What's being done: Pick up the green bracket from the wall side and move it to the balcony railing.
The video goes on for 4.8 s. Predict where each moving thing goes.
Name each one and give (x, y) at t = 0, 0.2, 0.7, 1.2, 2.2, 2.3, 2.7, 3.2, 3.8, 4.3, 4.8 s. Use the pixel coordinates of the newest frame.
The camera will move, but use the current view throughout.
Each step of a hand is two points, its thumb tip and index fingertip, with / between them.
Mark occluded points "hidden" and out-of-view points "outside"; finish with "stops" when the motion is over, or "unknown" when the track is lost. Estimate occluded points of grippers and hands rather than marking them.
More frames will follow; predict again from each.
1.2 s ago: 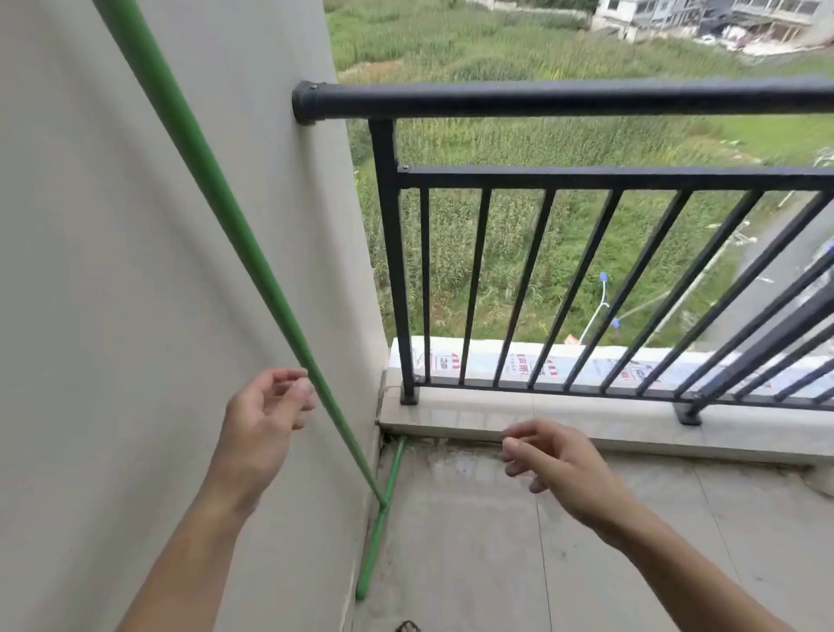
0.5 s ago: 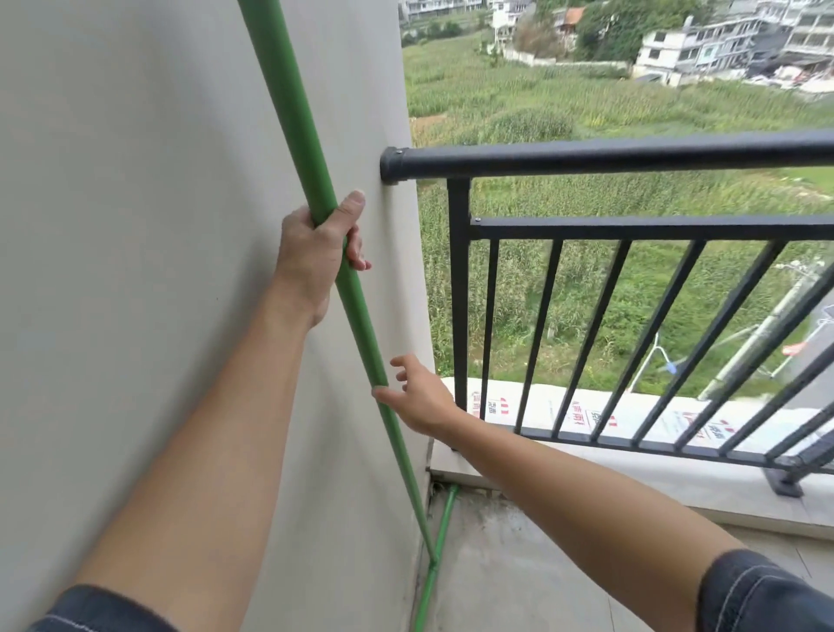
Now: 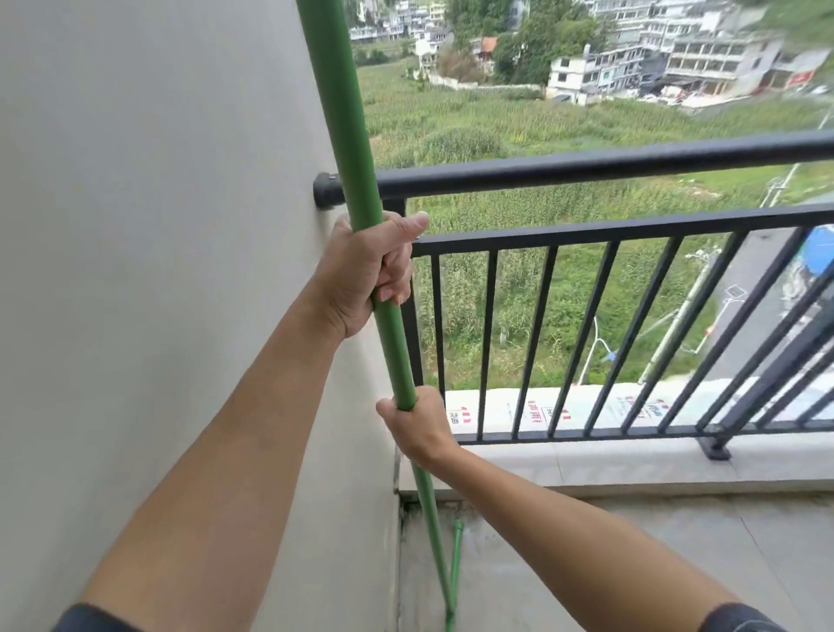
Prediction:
green T-footed bracket pole: (394, 345) (476, 332) outside outside outside outside outside outside outside outside outside
left hand: (430, 226)/(385, 260) (537, 203)/(488, 232) outside outside outside unknown
right hand: (383, 410)/(408, 418) (447, 391)/(469, 404) (704, 421)/(744, 446) outside outside outside outside outside outside outside outside

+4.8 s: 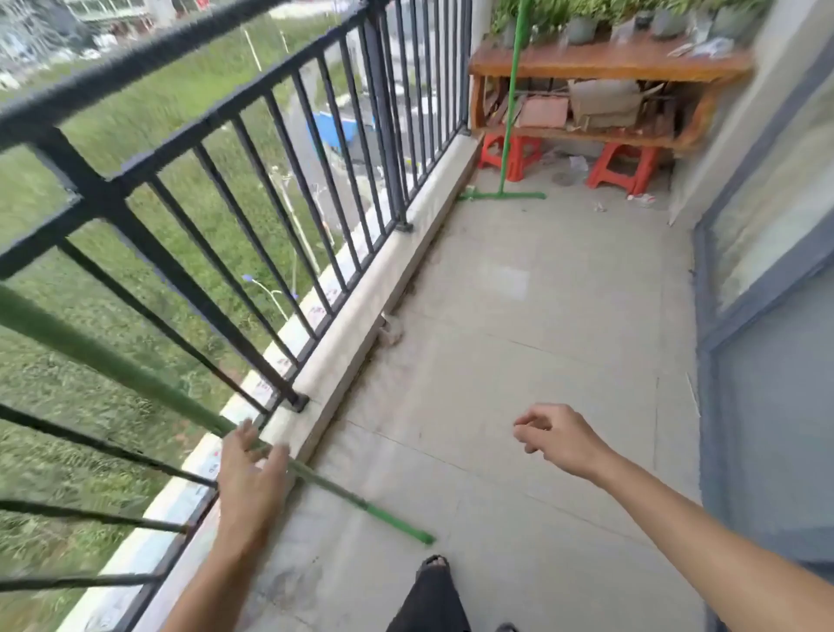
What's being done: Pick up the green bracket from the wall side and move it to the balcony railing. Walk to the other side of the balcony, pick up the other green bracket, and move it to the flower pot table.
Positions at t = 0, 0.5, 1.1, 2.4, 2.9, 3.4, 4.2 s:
green T-footed bracket pole: (513, 78) (513, 78) (513, 78) (513, 78) (513, 78) outside outside
left hand: (288, 439)/(259, 418) (481, 334)/(487, 334) (585, 200)/(584, 204) (574, 24)/(574, 27) outside outside outside
right hand: (513, 431)/(515, 435) (670, 369)/(667, 370) (744, 246)/(739, 247) (665, 52)/(665, 52) outside outside outside

